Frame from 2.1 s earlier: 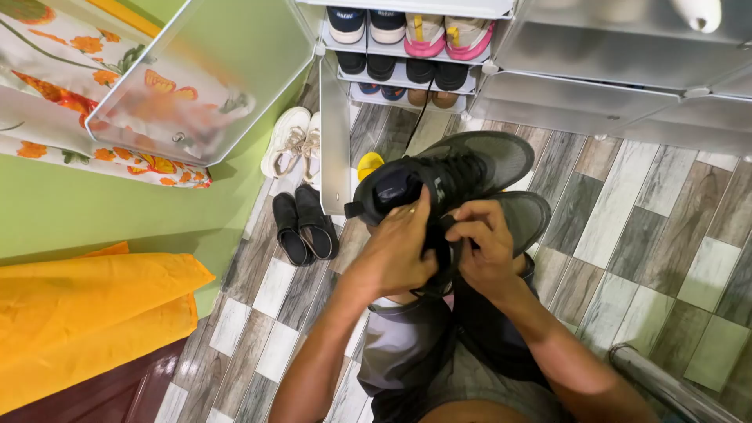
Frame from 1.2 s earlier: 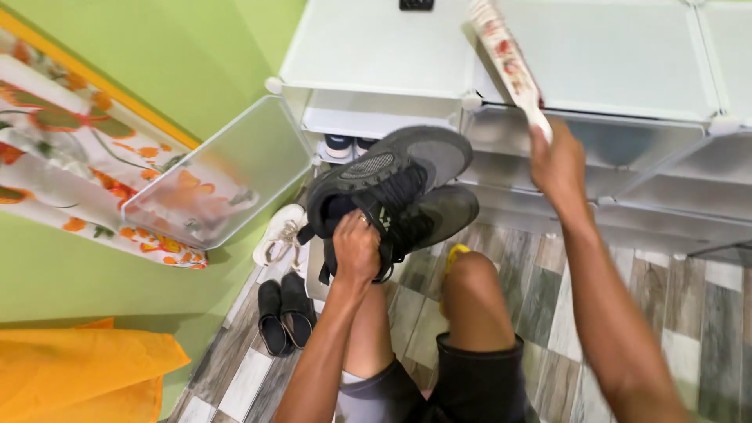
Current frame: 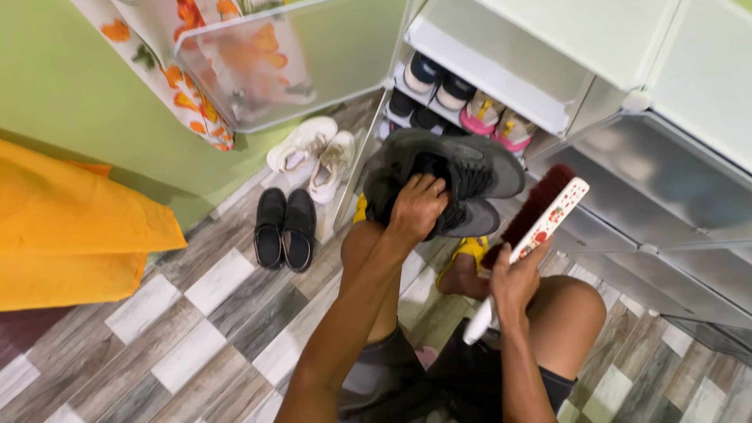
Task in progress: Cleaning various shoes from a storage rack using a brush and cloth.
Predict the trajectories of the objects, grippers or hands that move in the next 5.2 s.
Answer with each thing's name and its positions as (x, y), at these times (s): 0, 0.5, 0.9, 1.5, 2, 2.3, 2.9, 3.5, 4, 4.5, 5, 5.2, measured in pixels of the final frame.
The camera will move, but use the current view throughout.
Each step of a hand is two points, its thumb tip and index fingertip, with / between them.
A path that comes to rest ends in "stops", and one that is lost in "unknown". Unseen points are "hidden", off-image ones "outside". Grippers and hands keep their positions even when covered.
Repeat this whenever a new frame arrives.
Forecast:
pair of dark gray sneakers: (444, 182) (459, 181) (465, 189) (451, 194) (471, 164) (454, 155) (458, 157) (464, 170) (465, 177) (472, 188) (471, 193) (462, 190)
white brush with red bristles: (536, 229) (535, 245) (553, 209) (535, 197) (521, 211) (536, 195) (591, 169) (545, 209) (552, 201) (551, 209) (547, 215) (499, 214)
left hand: (444, 205)/(445, 197) (450, 208)/(450, 202) (463, 228)/(460, 223) (462, 231)/(461, 224) (451, 198)/(455, 184) (449, 188)/(446, 171) (446, 178)/(432, 164) (450, 193)/(449, 176) (447, 207)/(455, 195) (454, 220)/(452, 216) (463, 223)/(464, 218) (467, 221)/(460, 222)
right hand: (506, 248)/(554, 232) (496, 266)/(542, 252) (542, 260)/(582, 222) (531, 243)/(562, 205) (496, 258)/(542, 229) (490, 244)/(538, 221) (525, 218)/(572, 193) (506, 243)/(556, 226) (523, 245)/(565, 215) (521, 253)/(553, 232) (515, 256)/(560, 234) (486, 262)/(528, 230)

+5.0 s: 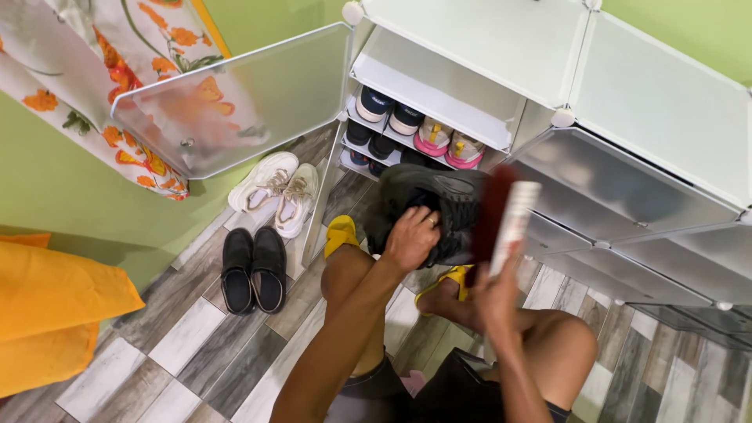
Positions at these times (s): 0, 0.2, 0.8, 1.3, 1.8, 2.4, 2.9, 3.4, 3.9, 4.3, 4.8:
pair of dark gray sneakers: (435, 209) (426, 208) (429, 211) (389, 186) (387, 187) (411, 199) (409, 200) (421, 207) (411, 203) (402, 191) (404, 196)
white brush with red bristles: (505, 226) (461, 230) (545, 218) (514, 209) (471, 221) (490, 203) (488, 240) (464, 223) (520, 193) (460, 251) (471, 230)
left hand: (432, 239)/(432, 234) (435, 237)/(428, 238) (401, 220)/(407, 211) (364, 193)/(375, 187) (405, 196)/(417, 195) (421, 189)/(434, 190) (399, 193)/(413, 192) (398, 196)/(415, 196) (385, 195)/(401, 196) (388, 202)/(397, 194) (388, 203)/(396, 196)
right hand: (485, 265)/(522, 239) (458, 275)/(492, 239) (507, 262)/(555, 237) (476, 250)/(502, 226) (457, 253)/(493, 228) (475, 239)/(515, 213) (474, 268)/(508, 243) (458, 261)/(486, 230) (502, 236)/(540, 200) (451, 277)/(473, 252) (457, 260)/(485, 235)

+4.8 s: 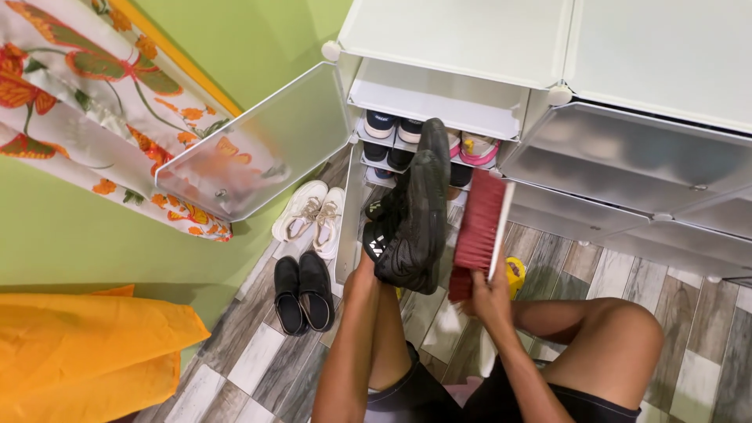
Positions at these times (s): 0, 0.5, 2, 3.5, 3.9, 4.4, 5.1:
pair of dark gray sneakers: (414, 211) (423, 214) (418, 206) (389, 183) (400, 182) (427, 197) (379, 171)
white brush with red bristles: (483, 235) (479, 233) (489, 217) (427, 273) (420, 242) (415, 243) (529, 96)
left hand: (399, 222)/(407, 213) (395, 222)/(403, 220) (396, 216)/(403, 210) (379, 214)/(371, 210) (386, 230)/(386, 228) (415, 231)/(414, 224) (358, 196)/(356, 184)
right hand: (474, 267)/(498, 237) (471, 268)/(489, 233) (477, 263)/(498, 223) (444, 307)/(444, 276) (456, 283)/(445, 256) (450, 278)/(444, 248) (509, 143)/(550, 116)

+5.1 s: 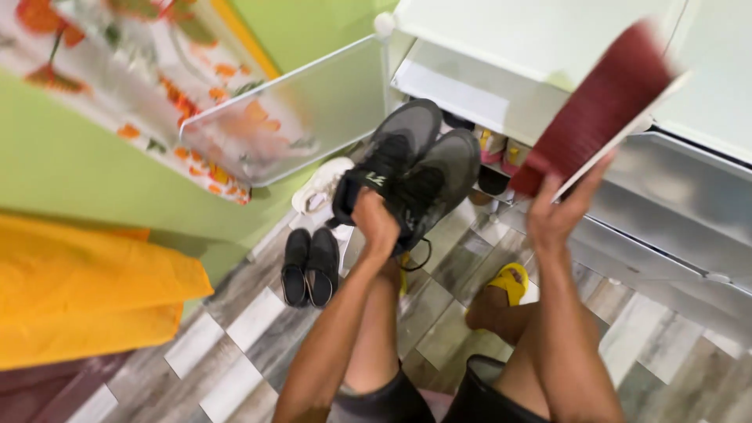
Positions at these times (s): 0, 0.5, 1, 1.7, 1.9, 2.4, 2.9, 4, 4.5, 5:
pair of dark gray sneakers: (411, 170) (434, 107) (474, 100) (451, 97) (468, 98) (457, 90) (472, 81) hidden hidden hidden
white brush with red bristles: (599, 123) (584, 111) (583, 104) (567, 101) (569, 106) (572, 109) (574, 112) (377, 165) (386, 174) (384, 174)
left hand: (384, 192)/(384, 179) (445, 73)/(430, 71) (473, 104)/(451, 69) (427, 85)/(417, 44) (446, 107)/(428, 61) (469, 110)/(450, 63) (493, 104)/(429, 52) (324, 241)/(316, 238) (339, 207)/(314, 194) (331, 211)/(323, 207)
right hand: (561, 170)/(618, 152) (556, 148)/(611, 130) (558, 128)/(615, 109) (548, 125)/(606, 102) (549, 124)/(605, 106) (555, 123)/(613, 105) (560, 120)/(624, 99) (404, 195)/(403, 165) (410, 203)/(411, 173) (408, 202)/(408, 171)

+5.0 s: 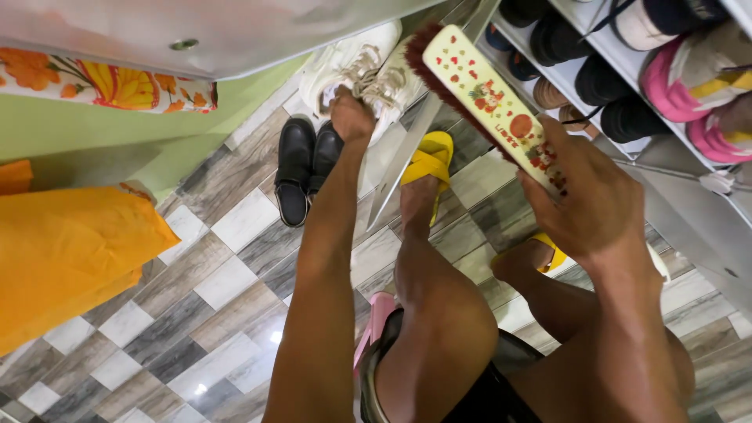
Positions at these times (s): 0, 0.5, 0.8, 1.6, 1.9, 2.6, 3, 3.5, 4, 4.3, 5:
white brush with red bristles: (491, 108) (484, 118) (571, 202) outside outside (738, 371) (717, 346) (599, 330) (654, 354) outside (690, 339)
pair of white sneakers: (364, 76) (330, 143) (285, 269) outside outside (593, 253) (568, 250) (622, 250) (605, 249) (624, 259) (575, 160)
left hand: (362, 103)/(350, 95) (309, 174)/(300, 159) (233, 286)/(221, 265) outside/(628, 421) outside/(615, 422) (561, 278)/(573, 260) (569, 301)/(575, 290) (601, 290)/(600, 279) (579, 292)/(591, 276) (580, 302)/(586, 278) (509, 212)/(516, 193)
right hand: (523, 177)/(548, 117) (520, 188)/(546, 123) (578, 311)/(676, 249) outside outside (645, 372)/(680, 384) (650, 405)/(738, 391) (657, 405)/(642, 346) outside/(711, 404) outside (619, 362)/(651, 347)

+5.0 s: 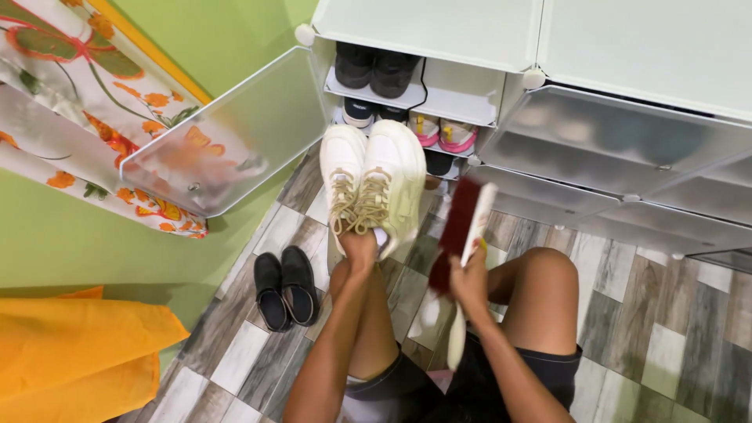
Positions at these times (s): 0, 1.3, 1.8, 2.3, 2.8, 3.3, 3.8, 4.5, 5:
white brush with red bristles: (465, 233) (424, 227) (426, 230) (459, 192) (396, 239) (428, 240) (453, 222) (456, 224) (461, 216)
pair of white sneakers: (374, 186) (395, 198) (396, 203) (369, 191) (351, 203) (357, 200) (382, 206) (385, 226) (382, 234)
left hand: (364, 221)/(361, 211) (400, 230)/(391, 220) (398, 224)/(388, 215) (357, 219)/(355, 210) (344, 218)/(350, 213) (348, 222)/(353, 214) (353, 211)/(371, 203) (339, 229)/(367, 224) (350, 224)/(378, 225)
right hand: (450, 262)/(463, 251) (444, 261)/(452, 249) (443, 259)/(454, 235) (433, 238)/(452, 219) (403, 271)/(417, 265) (425, 265)/(435, 262) (468, 250)/(463, 244) (462, 252)/(478, 229) (471, 252)/(490, 226)

